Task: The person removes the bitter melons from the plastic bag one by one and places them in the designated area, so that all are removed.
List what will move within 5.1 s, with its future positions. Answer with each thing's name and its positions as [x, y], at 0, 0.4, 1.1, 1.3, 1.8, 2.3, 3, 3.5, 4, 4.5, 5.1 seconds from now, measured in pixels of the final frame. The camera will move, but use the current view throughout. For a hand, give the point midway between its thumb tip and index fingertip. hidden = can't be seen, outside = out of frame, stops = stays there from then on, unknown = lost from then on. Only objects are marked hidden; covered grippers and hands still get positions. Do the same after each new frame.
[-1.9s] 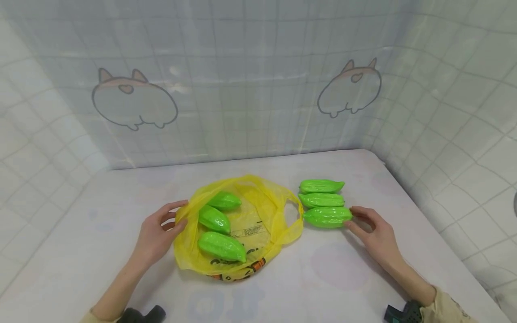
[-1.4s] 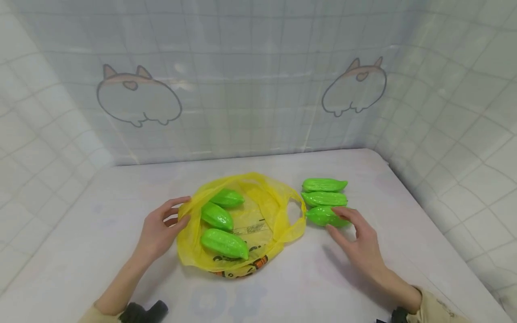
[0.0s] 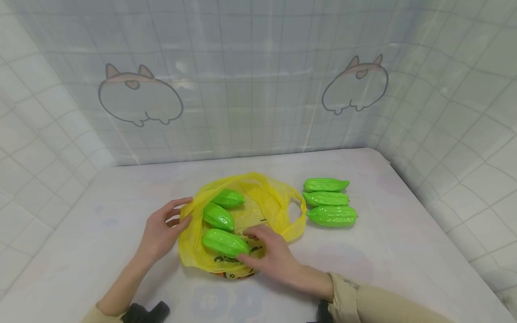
green bitter melon: [225, 244] [226, 245] [225, 245] [225, 245] [225, 245] [228, 242] [244, 236] [257, 228] [270, 223] [282, 218] [291, 212]
right hand: [233, 248] [234, 250] [235, 247] [235, 246] [236, 245] [239, 240] [259, 236] [272, 231] [285, 226] [296, 221] [307, 216]

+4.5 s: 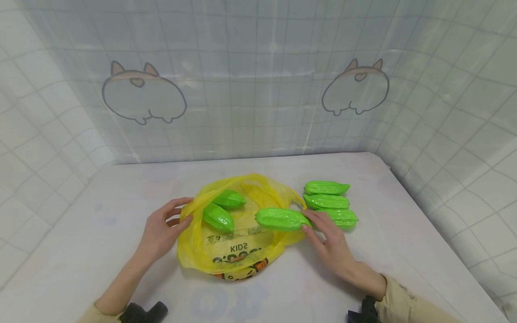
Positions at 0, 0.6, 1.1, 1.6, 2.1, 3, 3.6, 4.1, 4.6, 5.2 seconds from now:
green bitter melon: [283, 219] [292, 213] [310, 206] [328, 198] [345, 192] [375, 188] [373, 193] stops
right hand: [297, 223] [307, 217] [324, 209] [343, 201] [359, 194] [391, 188] [391, 194] stops

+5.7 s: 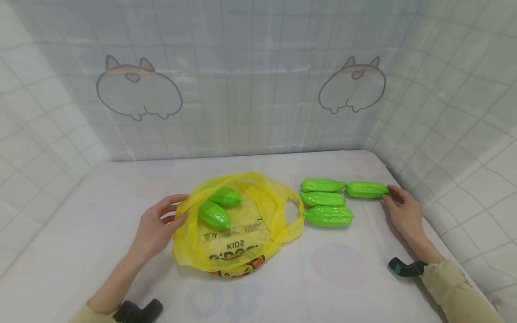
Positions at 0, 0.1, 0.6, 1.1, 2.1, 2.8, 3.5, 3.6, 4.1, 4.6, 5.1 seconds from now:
right hand: [384, 192] [384, 192] [392, 192] [393, 189] [344, 213] [276, 213] [243, 201] [239, 201] [232, 198] stops

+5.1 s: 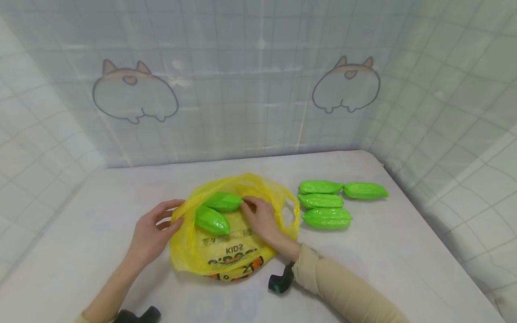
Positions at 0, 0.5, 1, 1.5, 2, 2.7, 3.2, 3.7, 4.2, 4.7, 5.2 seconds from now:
green bitter melon: [223, 202] [225, 202] [223, 202] [226, 202] [230, 198] [250, 204] [272, 210] [303, 207] [339, 199] stops
right hand: [233, 202] [238, 198] [235, 200] [239, 198] [243, 196] [267, 205] [292, 211] [325, 211] [361, 207] stops

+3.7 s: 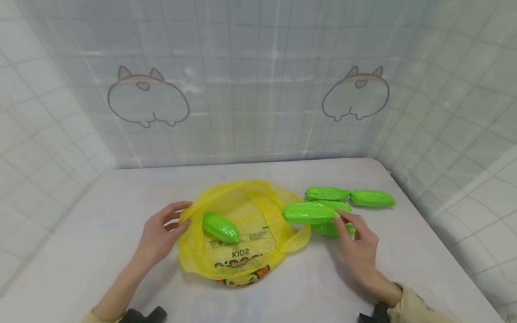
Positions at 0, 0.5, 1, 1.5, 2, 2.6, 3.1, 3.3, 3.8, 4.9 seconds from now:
green bitter melon: [309, 214] [346, 206] [347, 205] [347, 205] [358, 202] [379, 210] stops
right hand: [332, 218] [369, 215] [369, 213] [370, 213] [382, 209] [403, 215] [402, 216] [400, 217] stops

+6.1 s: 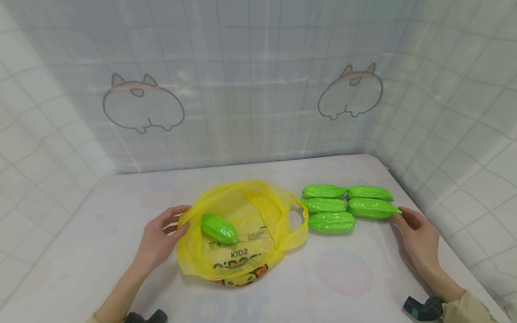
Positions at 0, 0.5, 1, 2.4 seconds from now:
right hand: [394, 213] [395, 212] [400, 210] [311, 209]

